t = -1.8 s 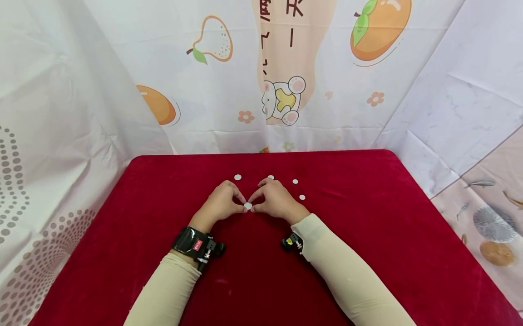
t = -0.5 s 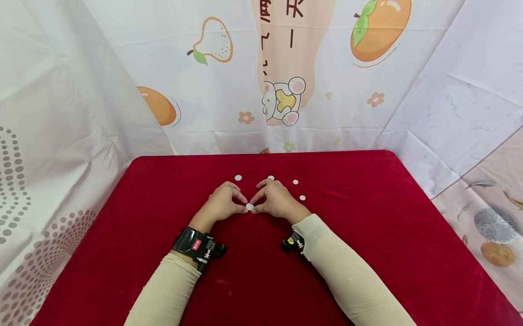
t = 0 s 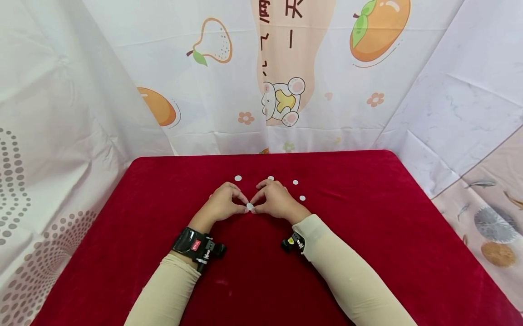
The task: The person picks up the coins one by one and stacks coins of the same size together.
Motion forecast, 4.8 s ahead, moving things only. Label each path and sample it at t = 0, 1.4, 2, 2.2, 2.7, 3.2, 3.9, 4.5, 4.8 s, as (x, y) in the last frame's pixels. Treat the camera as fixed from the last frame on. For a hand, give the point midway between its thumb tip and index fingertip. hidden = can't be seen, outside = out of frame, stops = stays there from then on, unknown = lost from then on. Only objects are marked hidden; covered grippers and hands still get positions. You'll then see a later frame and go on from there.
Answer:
white round coin: (250, 207) (252, 204) (256, 200) (258, 198) (262, 195) (268, 202) (274, 209) stops
left hand: (245, 209) (249, 204) (252, 201) (254, 200) (257, 199) (264, 205) (269, 213) stops
right hand: (249, 210) (249, 208) (255, 204) (256, 202) (260, 199) (268, 204) (273, 213) stops

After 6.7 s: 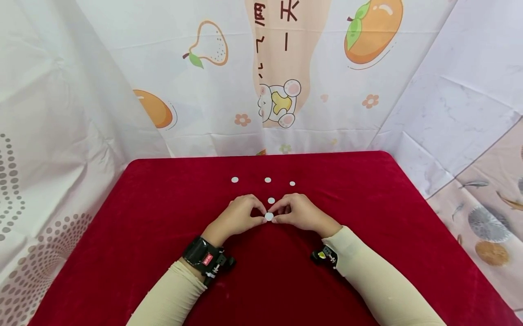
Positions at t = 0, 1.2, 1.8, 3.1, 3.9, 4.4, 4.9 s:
left hand: (264, 220) (262, 222) (262, 223) (260, 200) (224, 146) (228, 153) (231, 162)

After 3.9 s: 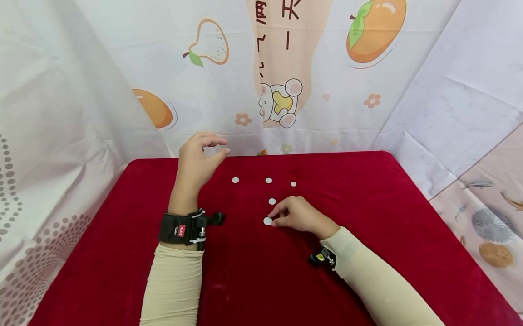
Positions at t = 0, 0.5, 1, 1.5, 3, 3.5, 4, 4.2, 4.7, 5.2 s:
left hand: (225, 147) (229, 153) (232, 162) (231, 168) (232, 181) (233, 183) stops

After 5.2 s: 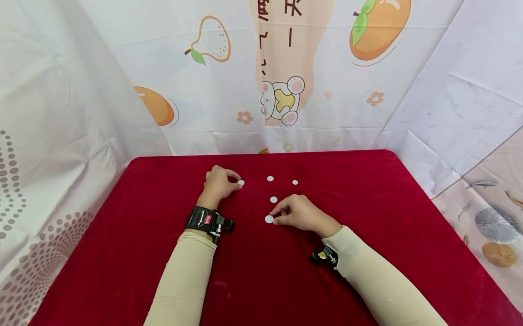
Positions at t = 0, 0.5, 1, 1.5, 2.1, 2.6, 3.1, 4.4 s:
white round coin: (241, 183) (241, 183) (241, 182) (243, 185) (252, 194) (259, 201) (264, 209) (266, 217)
left hand: (237, 184) (238, 183) (238, 183) (241, 187) (249, 197) (257, 203) (261, 211) (263, 219)

